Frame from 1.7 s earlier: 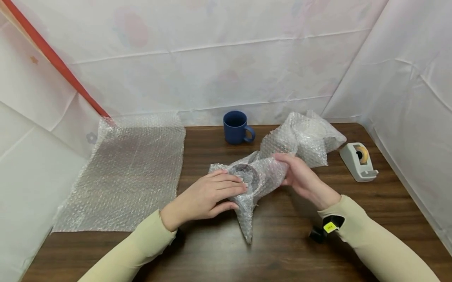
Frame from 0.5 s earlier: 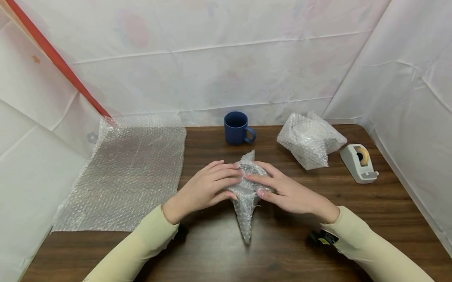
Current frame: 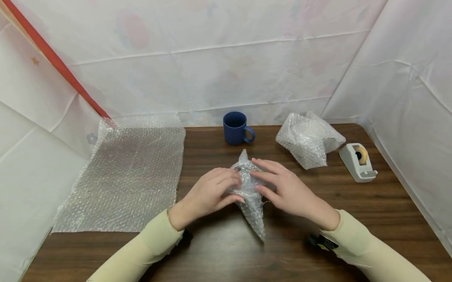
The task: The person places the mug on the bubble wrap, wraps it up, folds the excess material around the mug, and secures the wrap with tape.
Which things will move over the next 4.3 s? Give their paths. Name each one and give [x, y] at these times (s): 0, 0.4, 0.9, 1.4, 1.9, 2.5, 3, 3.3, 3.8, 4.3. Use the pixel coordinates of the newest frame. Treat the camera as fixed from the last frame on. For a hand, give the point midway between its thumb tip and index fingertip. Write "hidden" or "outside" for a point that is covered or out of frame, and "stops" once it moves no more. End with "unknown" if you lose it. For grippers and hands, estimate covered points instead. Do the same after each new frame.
strip of clear tape: hidden hidden hidden hidden hidden hidden hidden hidden [379, 167] [374, 177]
left hand: [235, 195] [238, 199] [240, 196] [240, 199] [242, 200] [243, 200] stops
right hand: [247, 182] [250, 178] [247, 191] [258, 180] [357, 153] [364, 166] [365, 171] [366, 170] [385, 173] [373, 181]

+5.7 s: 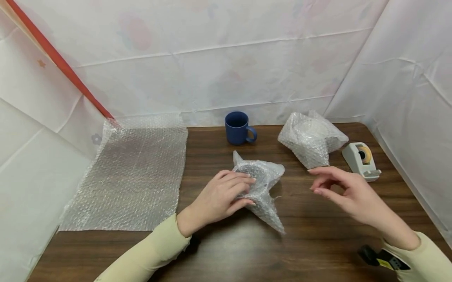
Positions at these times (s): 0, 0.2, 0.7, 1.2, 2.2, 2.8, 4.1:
strip of clear tape: [311, 180] [298, 186] [286, 190] [277, 190] [260, 192] [260, 183] [258, 188]
right hand: [309, 184] [297, 185] [282, 176] [276, 184] [257, 195] [257, 183] [255, 190]

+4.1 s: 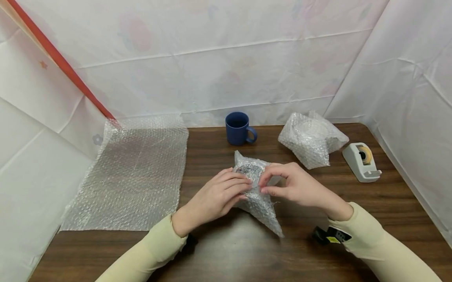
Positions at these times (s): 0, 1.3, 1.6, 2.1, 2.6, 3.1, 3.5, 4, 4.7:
right hand: [255, 190] [249, 192] [251, 187] [247, 196] [246, 194] [246, 196] [245, 195] stops

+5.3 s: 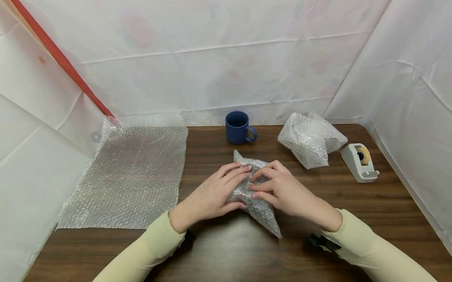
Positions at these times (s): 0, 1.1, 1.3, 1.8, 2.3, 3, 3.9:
bubble-wrapped mug: [250, 186] [247, 184] [248, 180] [259, 163] [262, 153] stops
bubble wrap sheet: [131, 172] [131, 172] [131, 172] [131, 173] [132, 175] [157, 195] [200, 226]
left hand: [243, 191] [194, 175] [179, 176] [178, 184] [178, 188] [192, 196] [221, 203]
right hand: [245, 195] [245, 194] [247, 188] [259, 167] [261, 156] [273, 160] [257, 213]

